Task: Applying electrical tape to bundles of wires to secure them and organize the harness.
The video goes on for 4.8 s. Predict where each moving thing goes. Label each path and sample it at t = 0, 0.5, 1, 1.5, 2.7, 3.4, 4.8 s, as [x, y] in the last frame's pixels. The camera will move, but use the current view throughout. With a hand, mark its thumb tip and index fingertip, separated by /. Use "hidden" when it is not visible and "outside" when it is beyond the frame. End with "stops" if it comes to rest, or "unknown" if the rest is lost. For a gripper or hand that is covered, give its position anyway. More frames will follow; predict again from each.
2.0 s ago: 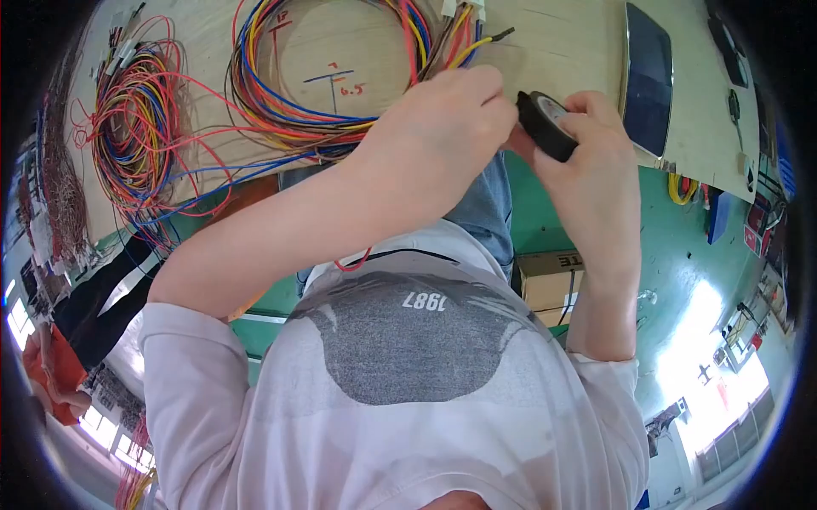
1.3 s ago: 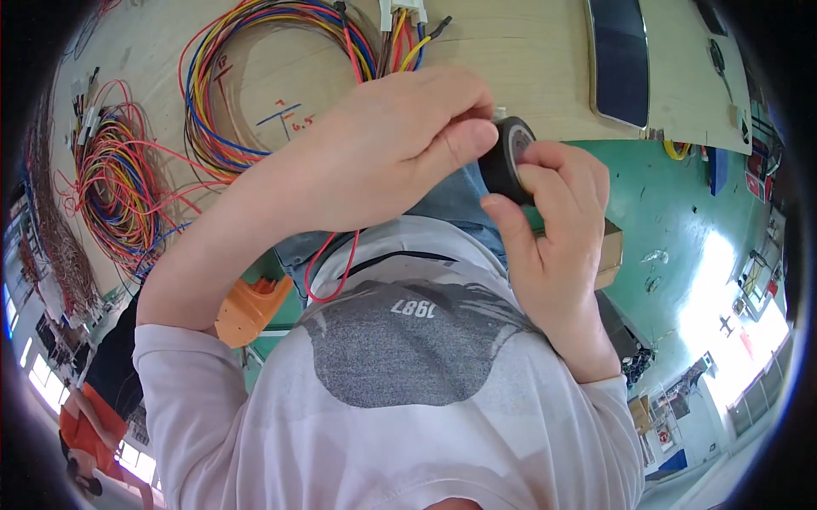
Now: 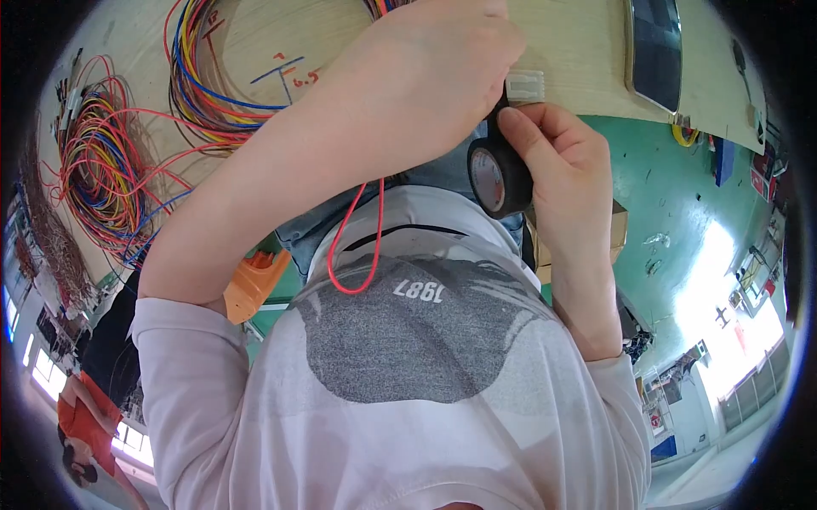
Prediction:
black electrical tape roll: [498, 176] [498, 174] [505, 171] [499, 171] [510, 125] [469, 19] [470, 164]
coiled multicolored wire harness with white connectors: [274, 54] [274, 56] [272, 54] [273, 50] [272, 46] [252, 60] [249, 53]
left hand: [501, 60]/[494, 56] [509, 64]/[493, 60] [516, 52]/[495, 48] [519, 38]/[505, 28] [529, 67]/[511, 53] [478, 69]/outside [469, 284]/[514, 35]
right hand: [508, 115]/[498, 125] [506, 115]/[499, 129] [517, 111]/[509, 125] [515, 108]/[509, 124] [541, 56]/[522, 77] [526, 124]/[551, 100] [558, 77]/[537, 78]

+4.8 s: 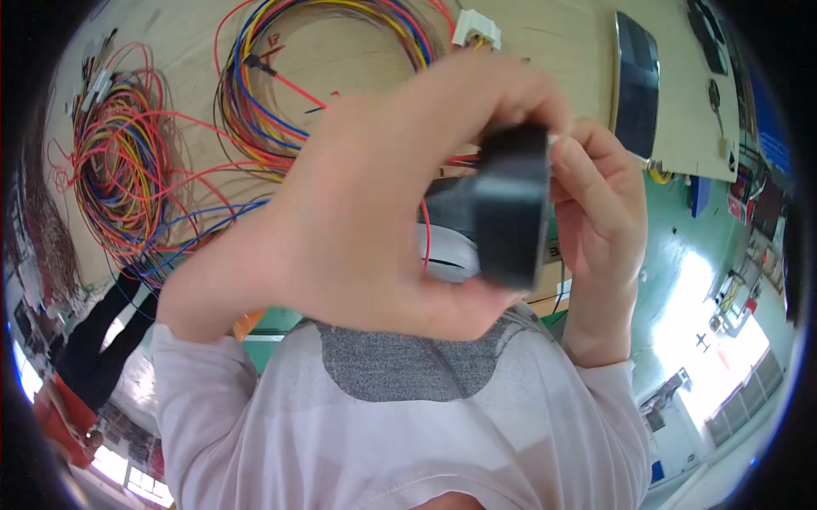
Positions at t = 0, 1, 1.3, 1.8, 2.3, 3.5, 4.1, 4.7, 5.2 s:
black electrical tape roll: [513, 207] [528, 278] [537, 288] [497, 107] [537, 98] [586, 199] [567, 133] [542, 72] [528, 229]
coiled multicolored wire harness with white connectors: [329, 84] [340, 105] [344, 114] [329, 103] [305, 82] [270, 98] [279, 89] [280, 103] [281, 99]
left hand: [502, 295]/[551, 122] [509, 270]/[539, 216] [533, 284]/[543, 223] [520, 251]/[515, 206] [476, 145]/[443, 99] [576, 300]/[611, 122] [533, 199]/[504, 150] [562, 168]/[563, 93] [544, 199]/[554, 136]
right hand: [564, 143]/[547, 141] [551, 130]/[534, 142] [559, 136]/[538, 143] [567, 139]/[550, 131] [620, 138]/[610, 121] [618, 156]/[583, 141] [605, 143]/[581, 132] [618, 146]/[583, 133] [563, 165]/[576, 155]

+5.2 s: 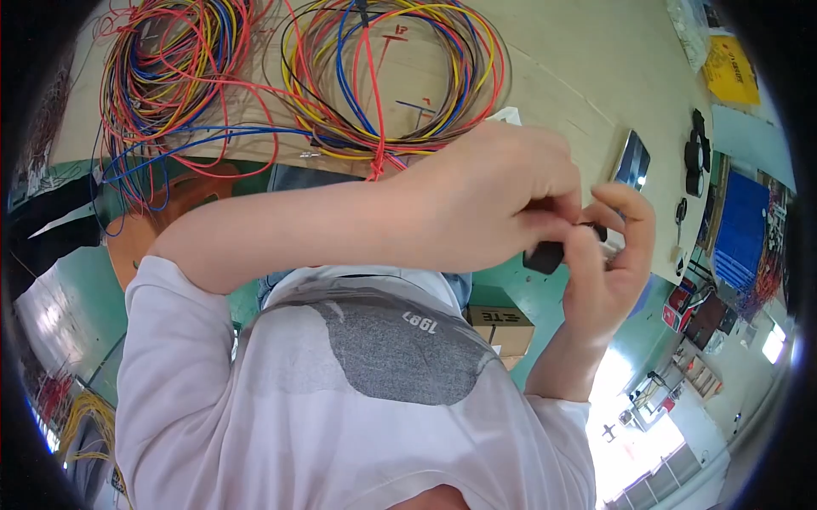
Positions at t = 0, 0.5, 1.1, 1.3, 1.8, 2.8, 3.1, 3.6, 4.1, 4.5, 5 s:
black electrical tape roll: [545, 252] [544, 172] [563, 167] [517, 137] [536, 156] [508, 243] [519, 153] [503, 213] [476, 153] [488, 233] [503, 146]
left hand: [560, 236]/[585, 194] [565, 172]/[549, 217] [542, 244]/[569, 146] [556, 223]/[559, 153] [552, 247]/[574, 137] [503, 339]/[563, 219] [550, 221]/[560, 125] [523, 257]/[551, 153] [510, 237]/[524, 124] [519, 210]/[509, 193] [508, 206]/[537, 128]
right hand: [576, 218]/[588, 213] [562, 205]/[581, 193] [593, 215]/[603, 199] [601, 229]/[610, 215] [601, 220]/[612, 206] [679, 246]/[678, 232] [626, 233]/[633, 217] [661, 247]/[661, 226] [669, 227]/[670, 196] [589, 210]/[578, 154] [535, 186]/[530, 184]

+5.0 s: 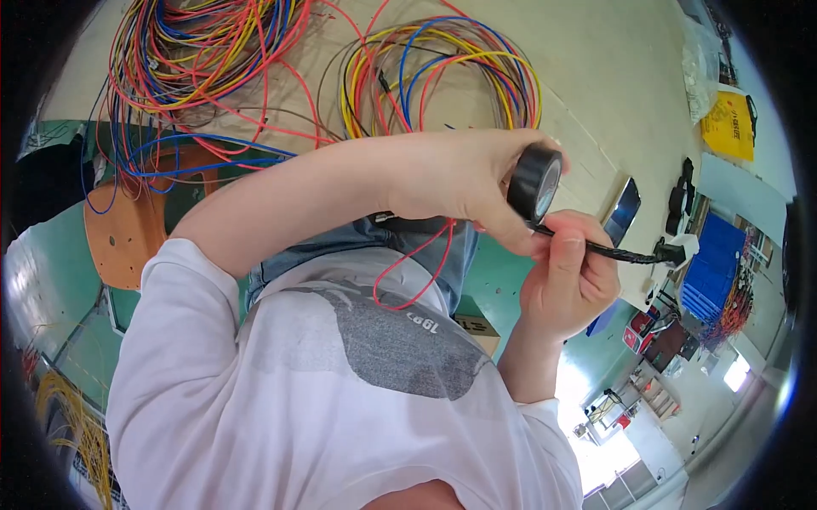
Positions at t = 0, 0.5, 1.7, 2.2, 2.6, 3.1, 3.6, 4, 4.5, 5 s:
black electrical tape roll: [535, 184] [540, 221] [526, 176] [538, 177] [534, 245] [456, 97] [477, 141] [480, 112] [480, 201] [482, 185]
coiled multicolored wire harness with white connectors: [440, 99] [441, 92] [454, 106] [463, 108] [507, 96] [502, 104] [503, 94] [502, 96] [496, 101] [468, 90]
left hand: [533, 239]/[564, 171] [519, 260]/[557, 207] [561, 245]/[567, 166] [535, 221]/[555, 148] [478, 281]/[495, 202] [449, 135]/[466, 79] [451, 160]/[475, 101] [472, 155]/[500, 83] [475, 153]/[468, 144] [470, 152]/[461, 147]
right hand: [562, 226]/[557, 223] [614, 244]/[586, 237] [650, 230]/[625, 223] [633, 225]/[603, 215] [619, 204]/[600, 202] [595, 161]/[556, 170] [591, 165]/[552, 169] [593, 161]/[552, 167] [595, 152]/[570, 160] [457, 189]/[484, 172]

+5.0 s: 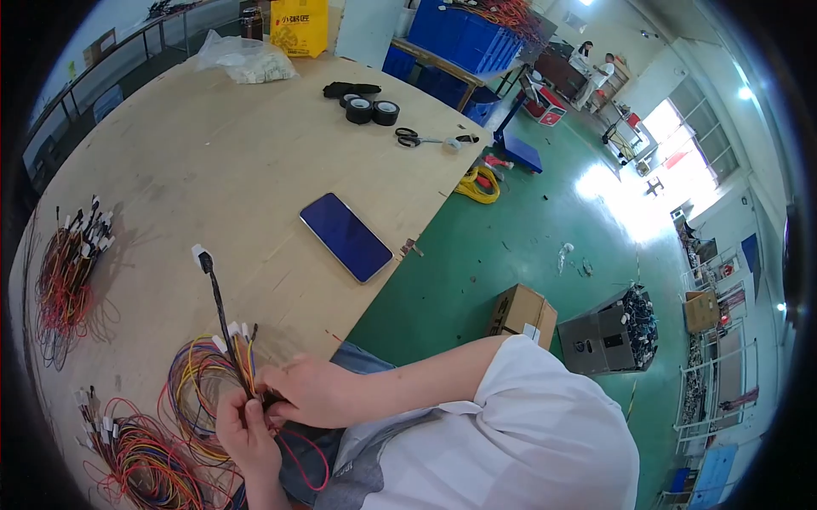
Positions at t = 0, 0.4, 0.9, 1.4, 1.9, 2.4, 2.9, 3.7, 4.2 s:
black electrical tape roll: [271, 400] [278, 348] [289, 294] [295, 307] stops
coiled multicolored wire harness with white connectors: [213, 395] [221, 402] [204, 402] [198, 411] [205, 409] [202, 407] [203, 407] [197, 422] [198, 424]
left hand: [253, 398]/[252, 400] [262, 429]/[264, 434] [254, 414]/[246, 402] [267, 417]/[243, 397] [272, 428]/[247, 417] [275, 427]/[246, 417] [258, 399]/[242, 391] [192, 476]/[212, 435] [220, 465]/[211, 432]
right hand: [276, 411]/[270, 387] [293, 439]/[296, 430] [289, 322]/[291, 309] [324, 337]/[304, 318] [284, 395]/[268, 388] [265, 389]/[256, 379] [254, 334]/[247, 331] [246, 437]/[241, 433] [243, 435]/[237, 433]

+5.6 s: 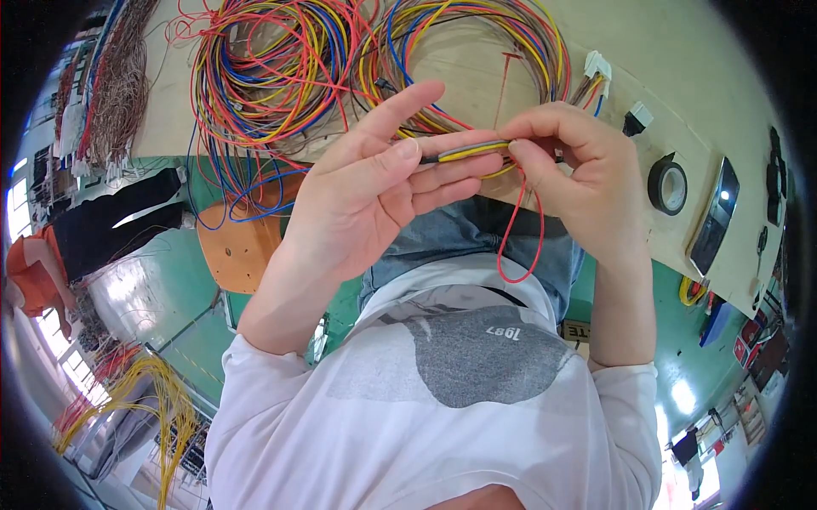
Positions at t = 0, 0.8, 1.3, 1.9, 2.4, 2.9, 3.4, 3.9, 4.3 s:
black electrical tape roll: [668, 186] [668, 186] [565, 213] [521, 218] [516, 222] [499, 218] [543, 253] [527, 185] [513, 286]
coiled multicolored wire harness with white connectors: [462, 74] [475, 70] [471, 78] [462, 87] [458, 90] [457, 78] [463, 101] [461, 115] [464, 126]
right hand: [525, 145]/[513, 132] [639, 209]/[656, 181] [590, 255]/[581, 228] [542, 240]/[539, 205] [517, 225]/[509, 177] [487, 146]/[488, 145] [477, 201]/[477, 196] [563, 185]/[536, 140] [530, 252]/[504, 257]

